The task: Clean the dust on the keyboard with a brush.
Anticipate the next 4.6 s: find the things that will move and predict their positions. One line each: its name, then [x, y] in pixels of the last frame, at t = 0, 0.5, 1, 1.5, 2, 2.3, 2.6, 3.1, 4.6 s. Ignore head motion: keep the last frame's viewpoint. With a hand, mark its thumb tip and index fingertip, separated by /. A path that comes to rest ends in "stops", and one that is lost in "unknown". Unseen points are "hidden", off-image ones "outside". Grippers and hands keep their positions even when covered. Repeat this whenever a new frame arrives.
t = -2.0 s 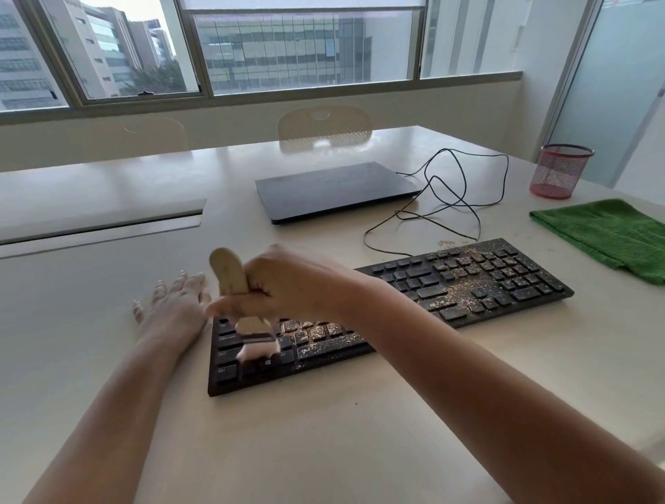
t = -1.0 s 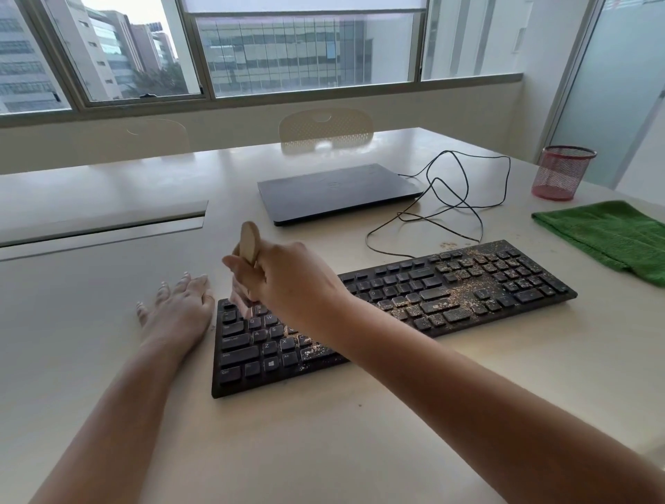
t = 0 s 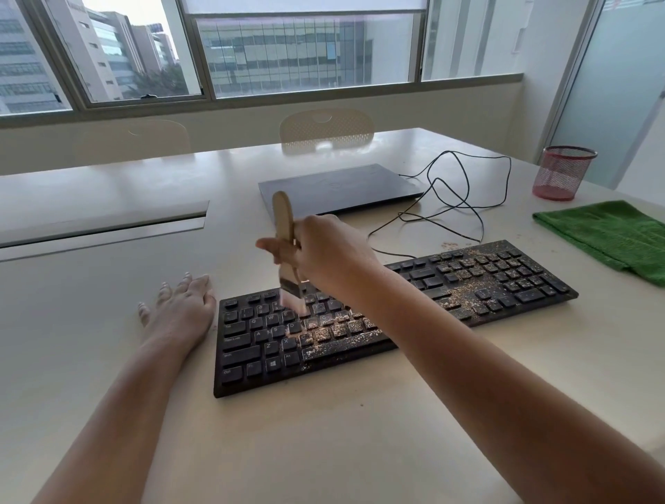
wooden-handled paint brush: [287, 256] [262, 270] [257, 301] [281, 280] [286, 285] [283, 292] [286, 290] [295, 278] [284, 291]
right hand: [259, 243]/[280, 255] [234, 255]/[259, 274] [225, 303]/[252, 305] [255, 262]/[286, 285] [260, 268]/[289, 290] [254, 274]/[290, 294] [260, 276]/[292, 295] [255, 272]/[281, 298] [254, 297]/[269, 300]

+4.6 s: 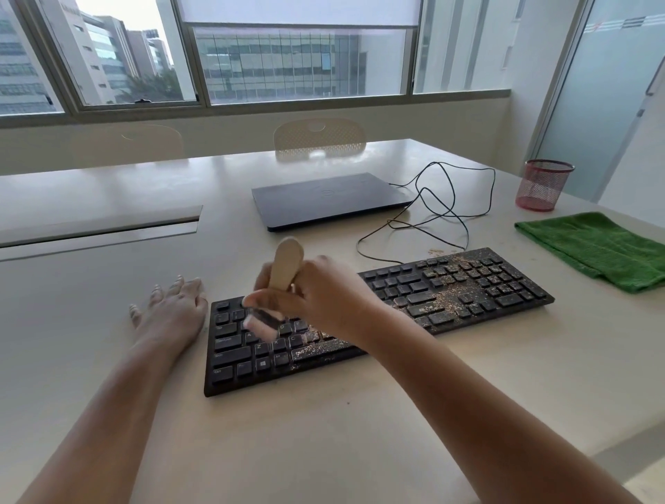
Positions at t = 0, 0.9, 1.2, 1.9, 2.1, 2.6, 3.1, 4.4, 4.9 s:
wooden-handled paint brush: [275, 292] [280, 315] [318, 260] [310, 269] [287, 289] [300, 277] [272, 293] [288, 274] [281, 269]
right hand: [247, 297]/[261, 301] [255, 318]/[266, 329] [288, 254]/[302, 267] [270, 264]/[292, 285] [262, 275]/[289, 292] [269, 275]/[300, 291] [259, 290]/[271, 299] [281, 262]/[282, 263] [275, 258]/[278, 258]

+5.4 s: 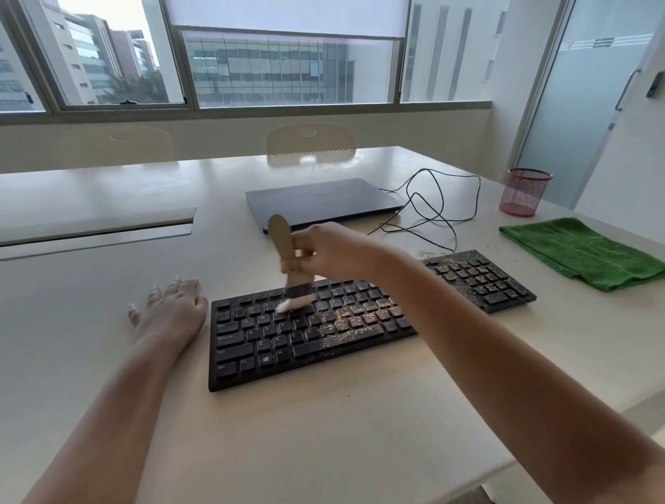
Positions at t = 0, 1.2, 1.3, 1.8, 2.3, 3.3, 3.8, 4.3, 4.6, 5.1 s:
wooden-handled paint brush: [292, 266] [356, 232] [355, 237] [237, 267] [280, 257] [280, 295] [271, 282] [246, 305] [243, 300] [275, 292]
right hand: [280, 263]/[278, 257] [345, 224]/[347, 225] [348, 230]/[352, 235] [223, 269]/[229, 268] [256, 238]/[276, 266] [256, 282]/[275, 287] [245, 273]/[270, 291] [239, 305]/[261, 297] [230, 307]/[240, 303] [264, 284]/[291, 293]

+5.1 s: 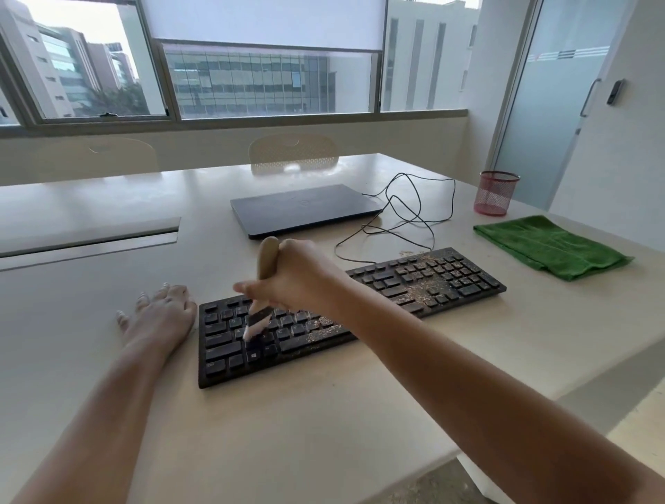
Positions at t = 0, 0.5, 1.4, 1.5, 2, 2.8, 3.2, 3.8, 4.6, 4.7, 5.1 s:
wooden-handled paint brush: [262, 290] [315, 275] [297, 281] [344, 261] [313, 277] [295, 277] [247, 308] [289, 284] [296, 272] [304, 288] [338, 289]
right hand: [251, 282]/[277, 290] [297, 277]/[315, 280] [286, 274]/[310, 282] [324, 261]/[340, 269] [288, 259]/[311, 278] [278, 268]/[296, 290] [243, 310]/[259, 306] [274, 268]/[284, 292] [285, 269]/[293, 282] [291, 278]/[298, 296] [324, 290]/[332, 294]

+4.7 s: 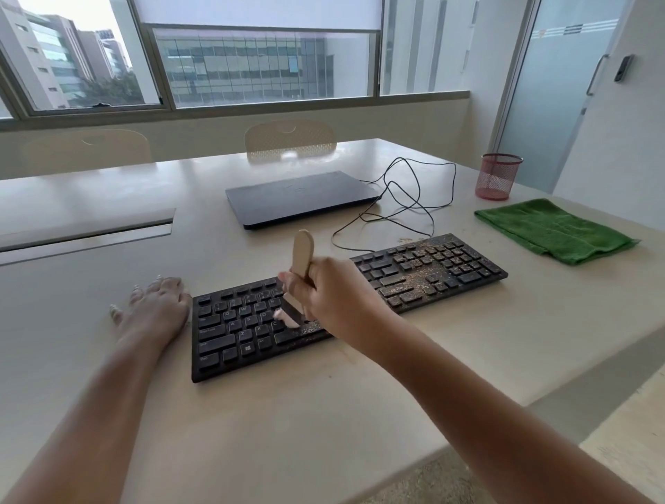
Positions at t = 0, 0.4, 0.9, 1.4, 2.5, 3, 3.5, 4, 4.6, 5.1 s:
wooden-handled paint brush: [296, 280] [332, 280] [319, 301] [326, 272] [308, 302] [382, 269] [376, 261] [325, 259] [311, 241] [291, 235]
right hand: [282, 270]/[291, 288] [317, 282]/[326, 286] [312, 302]/[318, 299] [309, 272]/[319, 277] [301, 301]/[311, 293] [363, 273]/[377, 263] [356, 263]/[366, 258] [309, 262]/[323, 262] [298, 239]/[312, 245] [281, 235]/[294, 241]

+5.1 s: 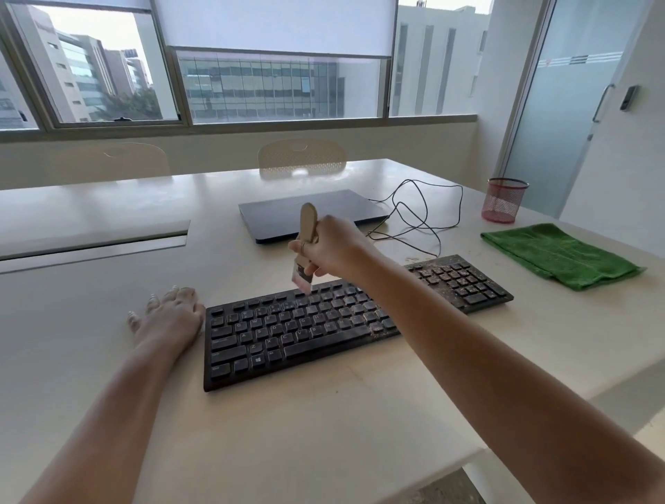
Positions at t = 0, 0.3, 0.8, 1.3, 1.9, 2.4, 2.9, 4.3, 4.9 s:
wooden-handled paint brush: [304, 250] [324, 263] [304, 249] [298, 267] [303, 251] [303, 258] [227, 287] [405, 284] [384, 301]
right hand: [295, 250]/[307, 256] [308, 258]/[321, 266] [294, 255]/[303, 257] [289, 274]/[301, 268] [293, 259]/[305, 257] [274, 263]/[289, 255] [216, 296]/[228, 298] [388, 284]/[395, 291] [372, 310]/[380, 317]

